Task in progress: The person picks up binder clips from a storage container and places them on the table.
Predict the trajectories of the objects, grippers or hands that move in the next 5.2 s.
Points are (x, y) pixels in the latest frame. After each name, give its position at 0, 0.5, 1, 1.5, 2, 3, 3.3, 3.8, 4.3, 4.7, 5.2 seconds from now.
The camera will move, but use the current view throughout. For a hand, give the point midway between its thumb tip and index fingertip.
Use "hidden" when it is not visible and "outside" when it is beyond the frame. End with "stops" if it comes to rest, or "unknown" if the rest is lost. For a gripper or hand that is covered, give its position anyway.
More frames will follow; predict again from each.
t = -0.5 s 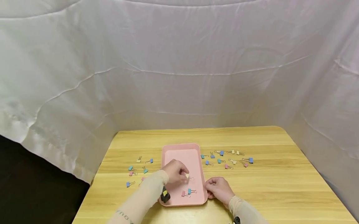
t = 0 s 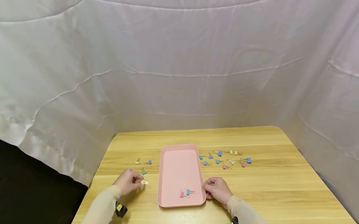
yellow binder clip: (143, 182) (133, 193) stops
teal binder clip: (188, 192) (188, 192) (188, 192) (188, 192) (189, 192) (170, 173) (147, 174) (121, 194) (122, 198) stops
left hand: (145, 183) (136, 193) (154, 178) (180, 181) (188, 192) (172, 176) (147, 177) (122, 196) (124, 198) (136, 181) (169, 178)

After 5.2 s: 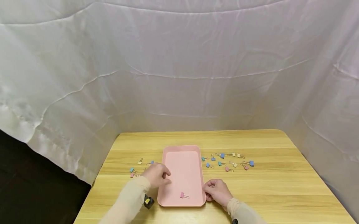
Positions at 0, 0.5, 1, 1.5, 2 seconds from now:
pink binder clip: (182, 195) (182, 195) (183, 197) (176, 180) (154, 174)
left hand: (171, 179) (181, 195) (182, 197) (176, 181) (154, 175)

